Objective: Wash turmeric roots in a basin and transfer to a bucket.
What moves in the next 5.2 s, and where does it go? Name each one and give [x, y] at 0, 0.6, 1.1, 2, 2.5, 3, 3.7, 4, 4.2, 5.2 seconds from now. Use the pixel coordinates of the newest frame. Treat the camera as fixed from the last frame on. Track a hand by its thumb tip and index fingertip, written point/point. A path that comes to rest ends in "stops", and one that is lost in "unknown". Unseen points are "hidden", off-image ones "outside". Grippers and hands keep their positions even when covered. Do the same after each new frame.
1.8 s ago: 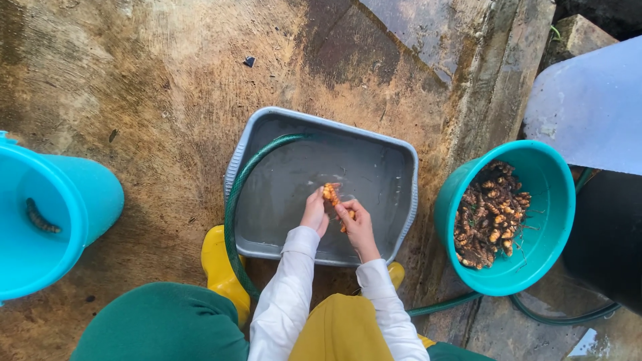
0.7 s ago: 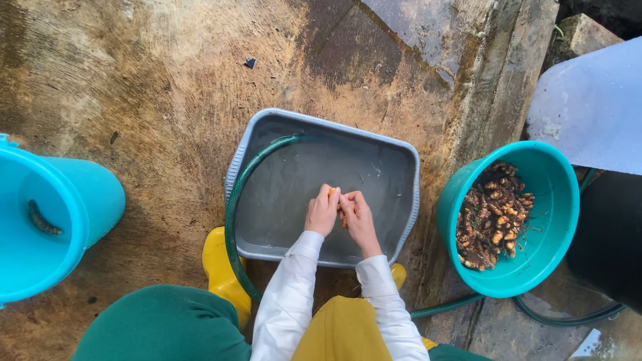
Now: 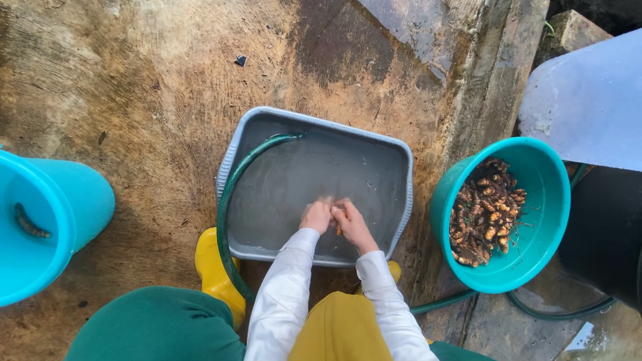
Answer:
knobby orange turmeric root: [336, 218] [343, 207] [346, 202] [338, 209] [338, 215] [338, 203] [341, 204] [331, 216] [344, 207] [336, 204]
left hand: [331, 202]/[329, 198] [334, 206]/[335, 204] [341, 204]/[343, 194] [329, 198]/[323, 181] [337, 209]/[338, 196] [338, 202]/[340, 196] [339, 209]/[346, 186] [330, 214]/[331, 208] [340, 211]/[346, 207] [330, 208]/[333, 200]
right hand: [337, 209]/[337, 208] [344, 206]/[347, 207] [346, 204]/[352, 201] [339, 210]/[339, 207] [342, 219]/[342, 214] [341, 214]/[338, 210] [342, 217]/[340, 212] [339, 221]/[341, 216] [345, 221]/[342, 216] [343, 213]/[347, 204]

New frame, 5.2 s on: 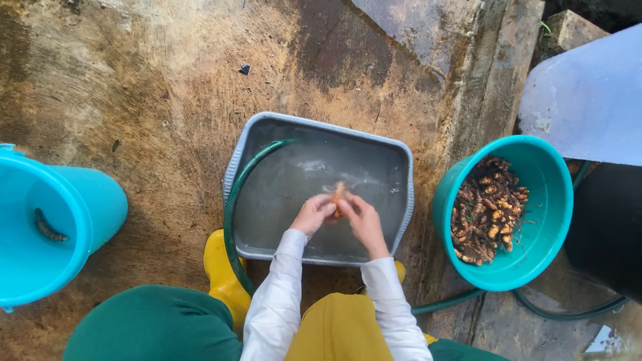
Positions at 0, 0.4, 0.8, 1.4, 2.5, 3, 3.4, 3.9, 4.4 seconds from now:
knobby orange turmeric root: [338, 199] [319, 203] [283, 167] [254, 158] [307, 207] [331, 215] [325, 206] [317, 186] [314, 194]
small orange turmeric piece: hidden hidden hidden hidden [325, 213] [337, 202] [337, 218] [346, 208] [334, 209]
left hand: [332, 203]/[336, 195] [319, 203]/[317, 197] [277, 160]/[281, 162] [262, 168]/[255, 150] [306, 197]/[311, 191] [329, 200]/[334, 203] [323, 193]/[327, 200] [312, 183]/[317, 183] [313, 186]/[306, 182]
right hand: [345, 207]/[349, 198] [362, 213]/[361, 204] [395, 206]/[398, 195] [284, 212]/[290, 197] [331, 203]/[330, 204] [339, 192]/[335, 196] [337, 196]/[327, 194] [345, 197]/[340, 200] [338, 200]/[338, 201]

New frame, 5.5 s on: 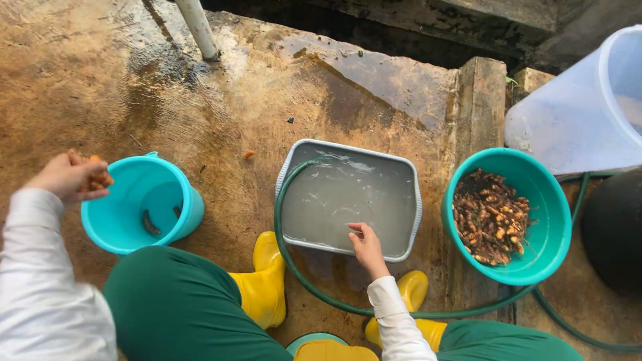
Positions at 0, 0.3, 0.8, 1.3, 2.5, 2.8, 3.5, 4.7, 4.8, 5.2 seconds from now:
gray plastic basin: [349, 200] [349, 200] [349, 200] [349, 200] [349, 200] [331, 197] [333, 195] [341, 151] [341, 148] [342, 142]
green garden hose: [278, 223] [278, 223] [278, 223] [278, 223] [278, 223] [255, 197] [253, 192] [268, 112] [268, 106] [273, 89]
knobby orange turmeric root: [96, 174] [159, 203] stops
small orange turmeric piece: [248, 154] [248, 154] [234, 170] [223, 183] [127, 218] stops
left hand: [119, 165]/[118, 172] [159, 176]/[148, 170] [212, 165]/[211, 159] [226, 189]/[220, 175] [270, 209]/[249, 193] [258, 219]/[247, 208] [258, 207]/[248, 200] [273, 126]/[259, 117] [274, 120]/[259, 102] [278, 106]/[261, 86]
right hand: [351, 235]/[351, 226] [353, 238]/[352, 229] [351, 250]/[349, 243] [345, 241]/[344, 236] [351, 247]/[349, 246] [353, 248]/[352, 248] [365, 247]/[359, 241] [356, 154]/[369, 148] [354, 147]/[369, 141] [356, 128]/[371, 122]

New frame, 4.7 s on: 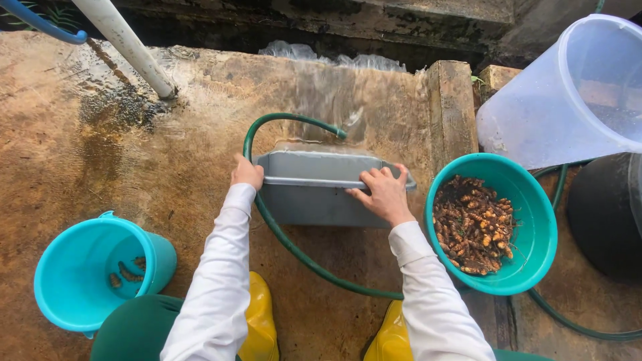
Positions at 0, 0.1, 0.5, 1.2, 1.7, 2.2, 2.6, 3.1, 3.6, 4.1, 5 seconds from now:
gray plastic basin: [333, 189] [333, 185] [333, 176] [328, 204] [328, 228] [326, 231] [323, 220] [319, 205] [348, 131] [322, 157] [338, 204]
green garden hose: [248, 155] [247, 148] [252, 126] [232, 160] [234, 271] [232, 317] [181, 314] [153, 263] [132, 215] [102, 210] [232, 228]
left hand: [256, 167]/[240, 158] [256, 160]/[238, 143] [259, 143]/[239, 124] [239, 183]/[217, 156] [242, 275]/[218, 236] [249, 309]/[223, 279] [222, 335]/[173, 279] [196, 282]/[154, 234] [187, 251]/[142, 205] [164, 262]/[108, 216] [234, 260]/[211, 224]
right hand: [350, 192]/[363, 182] [347, 183]/[362, 173] [347, 161]/[362, 150] [342, 219]/[354, 209] [342, 272]/[339, 253] [336, 224]/[339, 212] [356, 275]/[351, 268] [354, 199]/[356, 193] [405, 120]/[409, 132] [359, 172]/[374, 176] [349, 264]/[357, 247]

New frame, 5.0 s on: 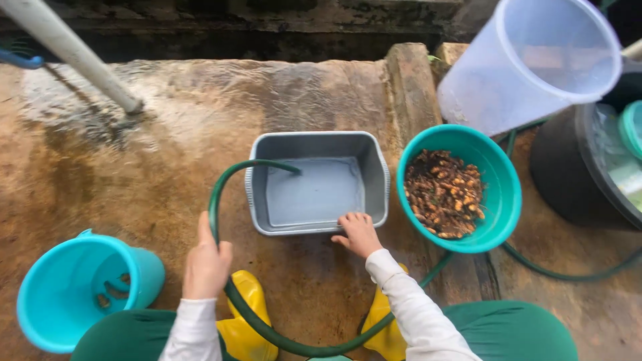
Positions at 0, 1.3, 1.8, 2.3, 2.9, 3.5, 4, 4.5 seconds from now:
gray plastic basin: [317, 183] [312, 191] [310, 192] [314, 196] [306, 196] [298, 213] stops
green garden hose: [214, 211] [199, 233] [207, 245] [210, 290] [216, 242] [206, 242] stops
branched muddy turmeric root: hidden hidden hidden hidden hidden [407, 189] [401, 179] [288, 221]
left hand: [221, 243]/[196, 213] [209, 251]/[203, 261] [214, 287]/[208, 298] [216, 342]/[211, 342] [225, 269]/[191, 259] [237, 265]/[186, 256] [271, 230]/[268, 218] [286, 248]/[286, 239]
right hand: [335, 238]/[340, 222] [320, 243]/[311, 237] [308, 250]/[305, 236] [335, 251]/[332, 228] [364, 238]/[381, 218] [403, 196]/[400, 194] [408, 187]/[404, 179] [341, 214]/[338, 209]

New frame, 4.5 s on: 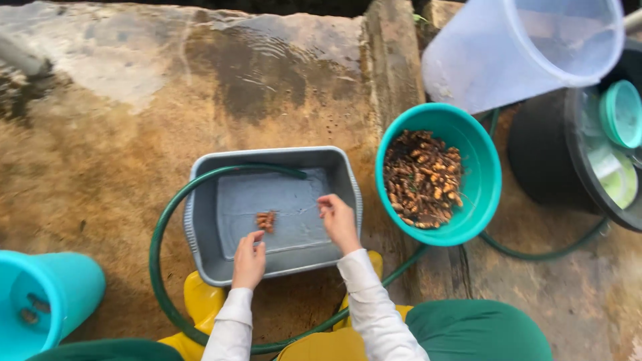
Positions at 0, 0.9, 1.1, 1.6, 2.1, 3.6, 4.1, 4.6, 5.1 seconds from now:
dark muddy turmeric clump: hidden hidden [422, 184] [428, 204] [427, 200] [312, 202] [301, 197] stops
left hand: [263, 243]/[263, 232] [263, 246]/[261, 234] [262, 246]/[261, 234] [263, 244]/[261, 232] [264, 246]/[263, 235] [276, 235]/[273, 226] [274, 234]/[259, 219] [279, 230]/[269, 214] [282, 223]/[271, 215]
right hand: [327, 207]/[324, 200] [408, 197]/[420, 192] [415, 186]/[422, 188] [426, 201]/[424, 206] [420, 195]/[423, 199] [326, 209]/[323, 202] [305, 203]/[308, 195] [282, 216]/[273, 201] [286, 212]/[286, 211]

